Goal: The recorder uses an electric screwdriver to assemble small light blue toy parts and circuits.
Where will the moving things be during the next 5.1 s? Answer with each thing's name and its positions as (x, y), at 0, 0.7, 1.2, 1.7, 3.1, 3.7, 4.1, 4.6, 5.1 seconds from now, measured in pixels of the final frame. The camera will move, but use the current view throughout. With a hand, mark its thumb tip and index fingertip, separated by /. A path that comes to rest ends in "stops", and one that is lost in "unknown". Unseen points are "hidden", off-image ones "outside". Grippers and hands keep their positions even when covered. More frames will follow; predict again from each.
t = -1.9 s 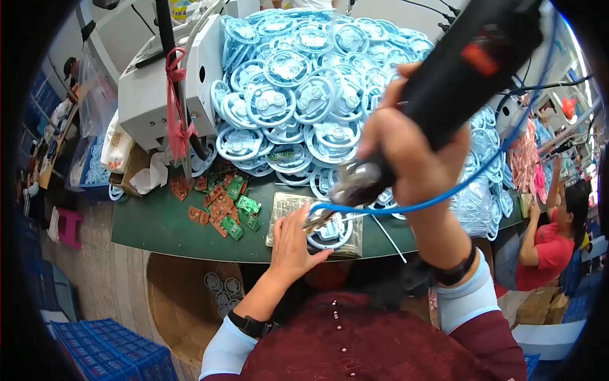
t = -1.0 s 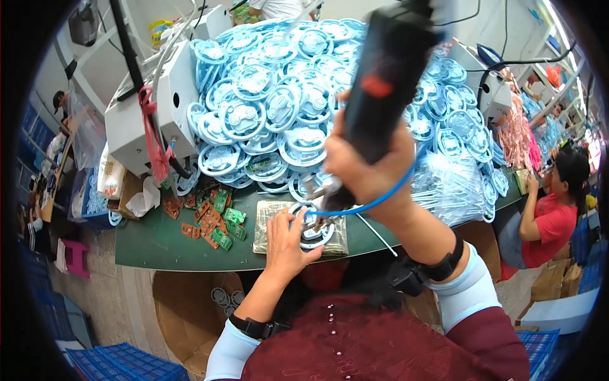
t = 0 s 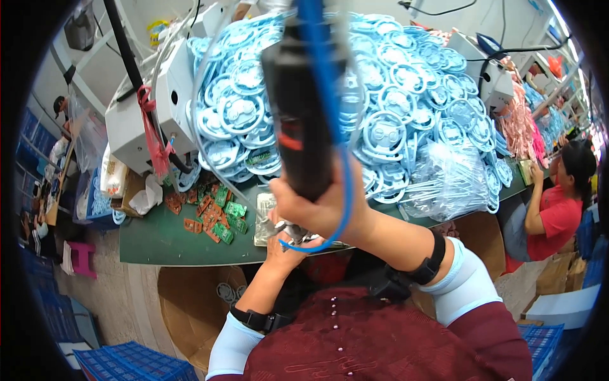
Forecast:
black electric screwdriver: (304, 138) (377, 92) (378, 104) (412, 87) (396, 68) stops
light blue toy steering wheel with rod: (306, 222) (305, 216) (305, 216) (308, 219) (265, 235) (277, 244) (270, 247) (275, 248) (241, 256)
left hand: (323, 240)/(305, 212) (328, 237)/(332, 217) (327, 235)/(333, 218) (312, 237)/(301, 202) (269, 257)/(256, 236) (269, 243)/(268, 235) (269, 259)/(263, 237) (277, 260)/(269, 243) (243, 274)/(229, 260)
right hand: (276, 186)/(282, 155) (333, 119)/(351, 77) (326, 138)/(348, 100) (369, 100)/(387, 82) (274, 249)/(289, 240) (296, 257)/(304, 247) (290, 262)/(298, 251) (295, 256)/(299, 246) (328, 180)/(321, 176)

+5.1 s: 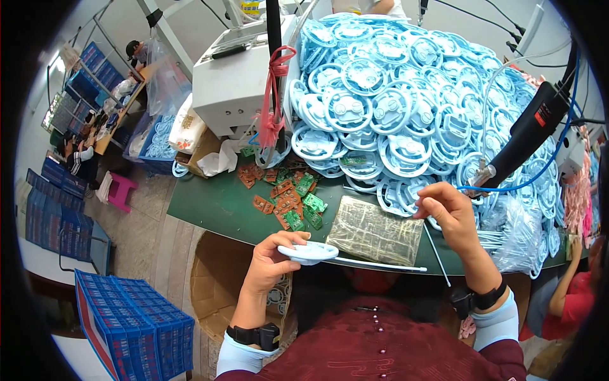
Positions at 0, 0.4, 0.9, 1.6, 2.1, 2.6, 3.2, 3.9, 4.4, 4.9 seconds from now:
light blue toy steering wheel with rod: (308, 251) (321, 245) (321, 236) (247, 318) hidden hidden hidden hidden hidden hidden
light blue steering wheel back shell: (403, 194) (403, 194) (403, 194) (411, 190) (382, 228) (400, 231) (391, 232) (383, 236) (400, 190) (383, 238)
small brown and green circuit board: hidden hidden hidden (295, 221) (295, 221) (352, 234) (354, 229) (348, 230) (321, 207) (347, 234)
left hand: (304, 270)/(295, 252) (297, 244)/(312, 230) (292, 234)/(318, 231) (238, 304)/(238, 305) (294, 242)/(290, 225) (348, 252)/(353, 239) (347, 230)/(349, 222) (347, 230)/(350, 223) (318, 209)/(319, 201) (343, 236)/(346, 228)
right hand: (420, 206)/(414, 199) (346, 277)/(345, 253) (335, 270)/(336, 244) (393, 213)/(397, 206) (391, 253)/(388, 243) (404, 258)/(403, 244) (407, 258)/(405, 245) (402, 262)/(397, 248) (411, 216)/(408, 212) (402, 262)/(399, 249)

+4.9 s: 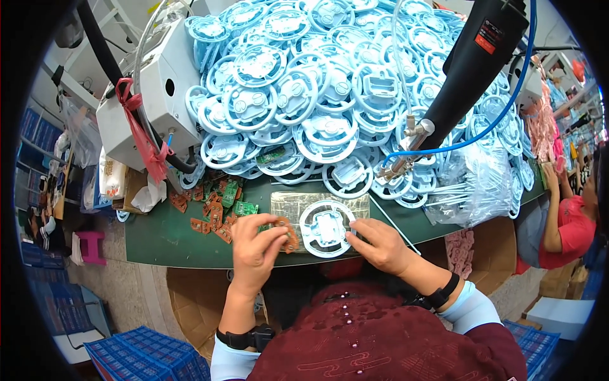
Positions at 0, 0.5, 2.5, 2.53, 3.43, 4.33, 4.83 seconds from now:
small brown and green circuit board: (286, 235) (323, 233) (318, 233) (318, 233) (326, 234) stops
thin light blue plastic rod: (395, 226) (395, 226) (395, 226) (395, 226) (382, 235) (384, 232) (402, 227)
left hand: (284, 239)/(283, 231) (322, 237)/(325, 229) (317, 239)/(317, 230) (316, 240)/(315, 230) (336, 261)/(323, 231) (339, 261)/(331, 231) (339, 261)/(330, 230)
right hand: (358, 245)/(350, 234) (355, 250)/(348, 238) (378, 232)/(379, 222) (385, 226)/(389, 218) (382, 235)/(380, 230) (377, 233)/(376, 229) (444, 115)/(442, 73)

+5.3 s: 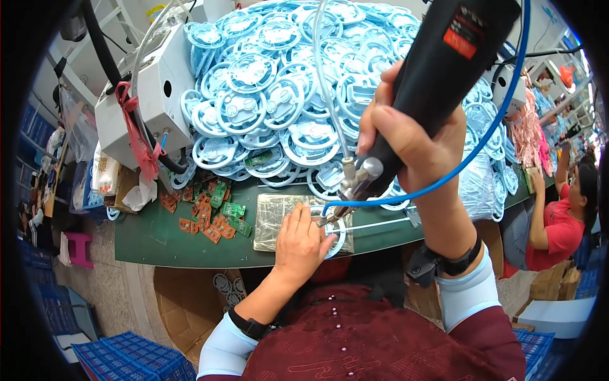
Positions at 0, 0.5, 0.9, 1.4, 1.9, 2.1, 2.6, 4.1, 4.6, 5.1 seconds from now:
black electric screwdriver: (428, 90) (485, 79) (418, 112) (421, 113) (417, 79) (429, 73) (359, 102) (413, 97) (410, 122) (403, 129)
thin light blue plastic rod: (379, 225) (376, 225) (372, 225) (373, 226) (375, 224) (375, 224) (362, 226) (375, 223) (365, 225) (362, 227)
left hand: (330, 239)/(318, 226) (328, 236)/(317, 229) (326, 239)/(317, 228) (323, 239)/(314, 227) (321, 231)/(314, 227) (321, 232)/(314, 228) (322, 231)/(315, 231) (325, 236)/(325, 223) (325, 234)/(319, 226) (326, 239)/(323, 224)
right hand: (373, 115)/(373, 69) (458, 68)/(442, 17) (353, 144)/(363, 81) (355, 135)/(369, 84) (365, 88)/(385, 51) (383, 57)/(398, 33) (303, 124)/(319, 76) (371, 110)/(384, 70) (355, 137)/(370, 84) (347, 148)/(365, 93)

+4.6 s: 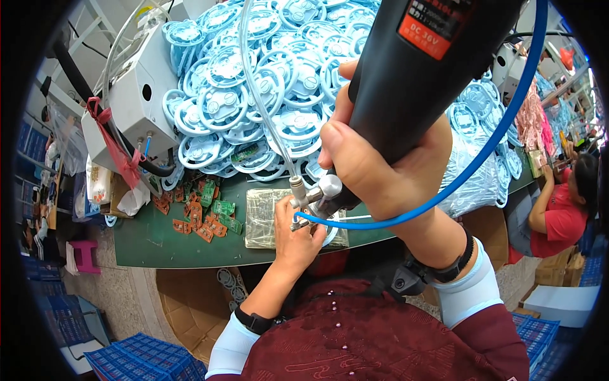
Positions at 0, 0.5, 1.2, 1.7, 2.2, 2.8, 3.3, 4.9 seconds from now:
black electric screwdriver: (400, 105) (392, 113) (357, 118) (391, 110) (370, 111) (409, 74) (378, 103) (427, 42)
light blue steering wheel back shell: (315, 222) (316, 222) (315, 220) (308, 219) (310, 219) (311, 215) (310, 217) (310, 209)
left hand: (321, 227)/(313, 219) (322, 231)/(318, 216) (319, 226)/(314, 204) (322, 231)/(293, 194) (325, 236)/(303, 222) (324, 232)/(296, 196) (326, 231)/(296, 195) (295, 217)/(286, 203)
right hand: (329, 127)/(343, 64) (320, 140)/(338, 75) (301, 158)/(310, 98) (303, 157)/(316, 81) (295, 153)/(308, 94) (307, 122)/(320, 41) (304, 147)/(314, 89) (313, 137)/(309, 128)

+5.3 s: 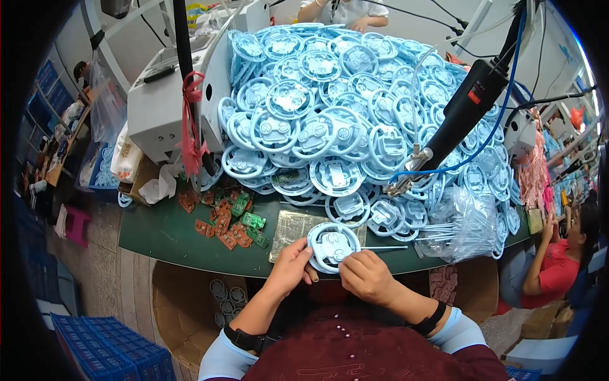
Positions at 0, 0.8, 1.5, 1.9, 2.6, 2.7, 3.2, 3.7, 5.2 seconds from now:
black electric screwdriver: (462, 116) (462, 116) (462, 116) (462, 116) (456, 111) (449, 112) (404, 120) (373, 121) (417, 128)
thin light blue plastic rod: (381, 248) (386, 249) (387, 247) (386, 247) (368, 270) (371, 269) (370, 262) (369, 261) (373, 256)
light blue steering wheel front cover: (336, 246) (332, 247) (331, 247) (333, 248) (323, 255) (322, 255) (325, 254) (325, 253) (326, 247)
left hand: (312, 248)/(320, 240) (311, 250)/(318, 236) (311, 250)/(316, 238) (315, 245)/(314, 243) (298, 253)/(303, 245) (296, 255)/(301, 243) (321, 268)/(306, 227) (321, 267)/(301, 222) (339, 264)/(337, 234)
right hand: (344, 277)/(343, 267) (329, 278)/(330, 228) (325, 278)/(327, 229) (323, 275)/(329, 231) (428, 116)/(431, 88) (411, 119)/(417, 84) (354, 141)/(362, 109) (337, 146)/(346, 112) (369, 149)/(386, 110)

